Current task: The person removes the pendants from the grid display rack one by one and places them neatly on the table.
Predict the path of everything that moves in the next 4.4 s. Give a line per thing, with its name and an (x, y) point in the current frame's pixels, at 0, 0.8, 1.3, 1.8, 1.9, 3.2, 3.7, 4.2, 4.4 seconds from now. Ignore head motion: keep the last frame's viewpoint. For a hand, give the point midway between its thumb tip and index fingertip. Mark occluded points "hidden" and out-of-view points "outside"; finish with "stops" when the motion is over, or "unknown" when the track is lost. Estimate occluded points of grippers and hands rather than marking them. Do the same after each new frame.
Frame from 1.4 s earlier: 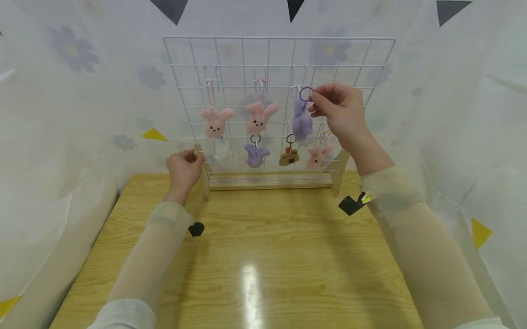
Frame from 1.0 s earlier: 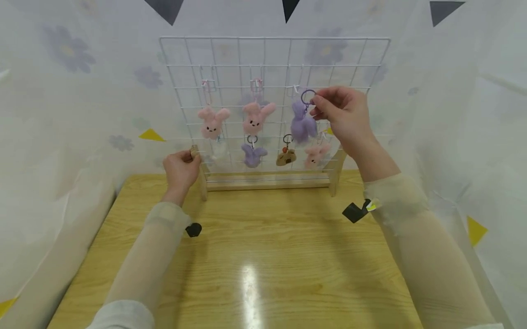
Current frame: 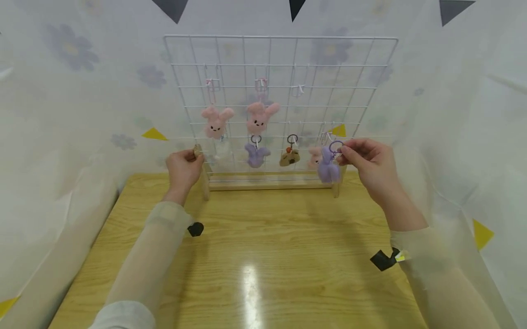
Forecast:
purple plush bunny keychain: (329, 169) (333, 193) (332, 203) (333, 212) (331, 213) (324, 205) (319, 206) stops
right hand: (343, 150) (347, 177) (347, 190) (346, 201) (345, 201) (333, 189) (312, 177) (298, 155) (293, 146)

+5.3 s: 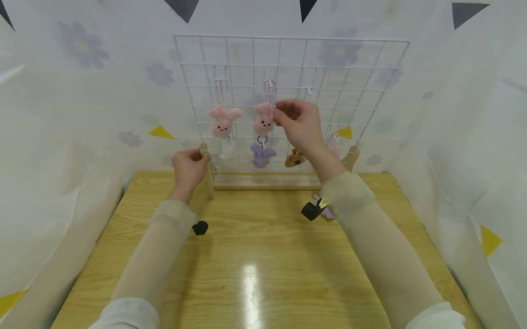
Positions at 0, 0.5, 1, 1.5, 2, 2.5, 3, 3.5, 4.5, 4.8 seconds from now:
pink plush bunny keychain: (264, 120) (265, 119) (262, 119) (264, 123) (266, 123) (269, 133) (279, 154) (294, 173) (309, 198) (308, 207)
right hand: (276, 109) (273, 95) (270, 94) (272, 91) (274, 89) (277, 101) (288, 125) (304, 151) (319, 181) (318, 189)

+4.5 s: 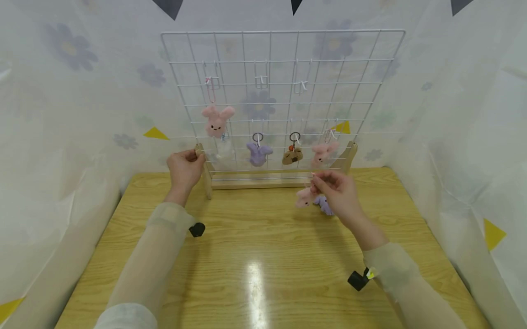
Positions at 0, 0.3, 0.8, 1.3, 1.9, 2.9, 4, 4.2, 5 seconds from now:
pink plush bunny keychain: (306, 196) (306, 205) (307, 211) (305, 214) (301, 210) (293, 207) stops
right hand: (316, 179) (315, 186) (317, 194) (313, 196) (307, 188) (298, 180) (277, 149) (276, 145) (252, 119)

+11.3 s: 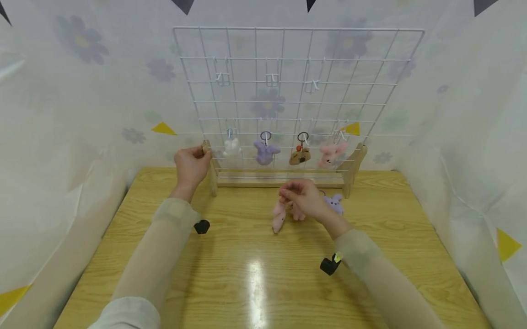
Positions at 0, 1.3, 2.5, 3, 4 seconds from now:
right hand: (283, 192) (280, 180) (320, 163) (341, 144) (342, 137)

